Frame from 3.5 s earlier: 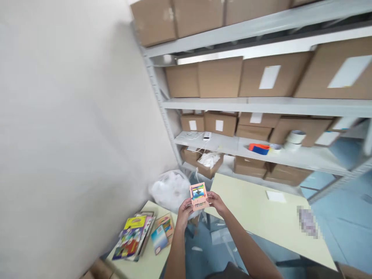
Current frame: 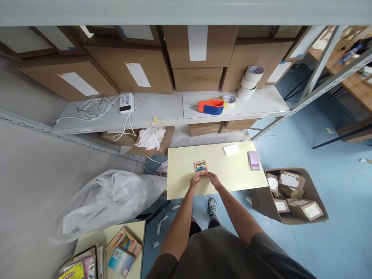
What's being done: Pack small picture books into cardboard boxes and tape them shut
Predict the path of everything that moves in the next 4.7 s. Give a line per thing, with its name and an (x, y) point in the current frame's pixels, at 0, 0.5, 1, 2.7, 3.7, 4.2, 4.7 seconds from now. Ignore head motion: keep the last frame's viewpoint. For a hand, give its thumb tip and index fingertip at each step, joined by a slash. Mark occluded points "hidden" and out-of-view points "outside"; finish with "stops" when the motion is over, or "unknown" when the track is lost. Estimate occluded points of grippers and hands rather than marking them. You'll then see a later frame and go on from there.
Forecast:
small pink picture book: (201, 170) (176, 162) stops
orange and blue tape dispenser: (211, 107) (211, 107) (211, 107) (205, 110) (234, 168) (239, 171) (244, 173)
left hand: (202, 180)/(201, 173) (177, 172)/(175, 165) (173, 172)/(173, 166) (187, 164)/(185, 156) (204, 176)/(202, 170) (228, 170)/(224, 163) (189, 182)/(186, 176)
right hand: (206, 174)/(204, 174) (179, 167)/(180, 166) (184, 166)/(186, 162) (212, 116)/(209, 112) (236, 175)/(235, 170) (245, 175)/(246, 169) (218, 167)/(216, 162)

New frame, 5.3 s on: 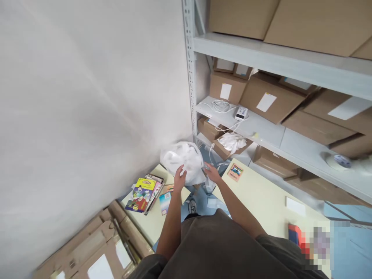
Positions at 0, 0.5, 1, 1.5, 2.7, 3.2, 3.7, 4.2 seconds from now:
white foam wrap sheet: hidden hidden (166, 145) (179, 152) (273, 189) (272, 184) (249, 183) (251, 200)
left hand: (185, 170)/(184, 165) (166, 172)/(165, 166) (154, 164)/(156, 160) (178, 157)/(174, 147) (267, 179)/(261, 173) (245, 168)/(250, 165) (230, 177)/(234, 178) (232, 193)/(236, 194)
right hand: (203, 169)/(202, 163) (172, 158)/(172, 153) (171, 137)/(171, 137) (189, 153)/(187, 153) (307, 201)/(303, 204) (304, 203)/(299, 204) (289, 211)/(285, 206) (297, 232)/(294, 225)

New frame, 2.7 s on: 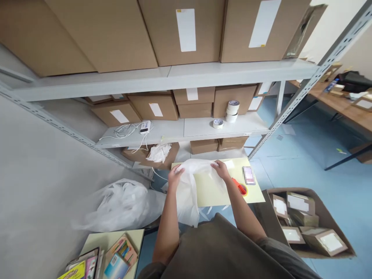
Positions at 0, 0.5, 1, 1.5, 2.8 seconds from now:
orange and blue tape dispenser: (239, 187) (239, 187) (239, 187) hidden (234, 178)
white foam wrap sheet: (192, 172) (193, 168) (186, 178) (198, 189) (212, 195)
left hand: (184, 168)/(181, 166) (165, 172)/(169, 166) (169, 186)/(174, 183) (183, 196)/(188, 193) (191, 204)/(195, 198)
right hand: (211, 163)/(214, 167) (217, 165)/(217, 167) (218, 175)/(217, 174) (230, 186)/(228, 182) (231, 178)/(234, 179)

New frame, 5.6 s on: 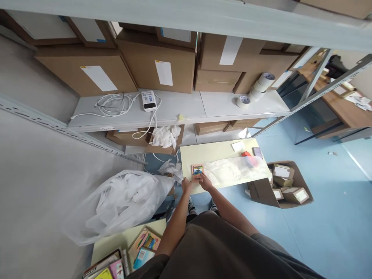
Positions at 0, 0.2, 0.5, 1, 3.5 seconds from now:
small pink picture book: (198, 172) (197, 172) (195, 171) (194, 175) (206, 173)
white foam wrap sheet: hidden (227, 171) (226, 171) (217, 178) (214, 176)
right hand: (200, 182)/(198, 173) (200, 184)/(196, 176) (194, 177)/(192, 175) (204, 176)/(204, 174) (225, 174)/(223, 173)

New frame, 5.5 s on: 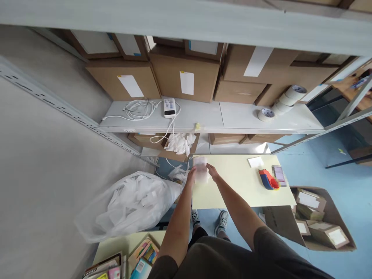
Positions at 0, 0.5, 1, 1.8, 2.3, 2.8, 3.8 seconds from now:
small cardboard box with white labels: hidden hidden outside outside outside outside (202, 260)
left hand: (195, 169)/(197, 167) (200, 175)/(200, 171) (194, 241)/(191, 232) outside outside outside outside/(178, 278)
right hand: (205, 164)/(204, 163) (217, 175)/(213, 169) (211, 223)/(204, 213) outside outside outside (232, 251)/(223, 231)

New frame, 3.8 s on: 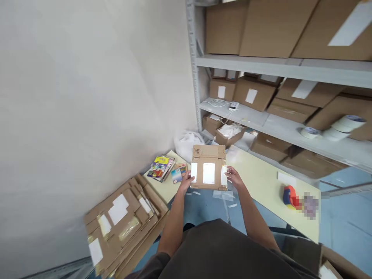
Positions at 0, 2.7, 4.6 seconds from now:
small cardboard box with white labels: (209, 167) (260, 169) (260, 169)
left hand: (195, 177)/(194, 171) (251, 159)/(249, 156) (252, 165)/(248, 154)
right hand: (225, 174)/(225, 168) (276, 182)/(278, 179) (268, 179)/(271, 176)

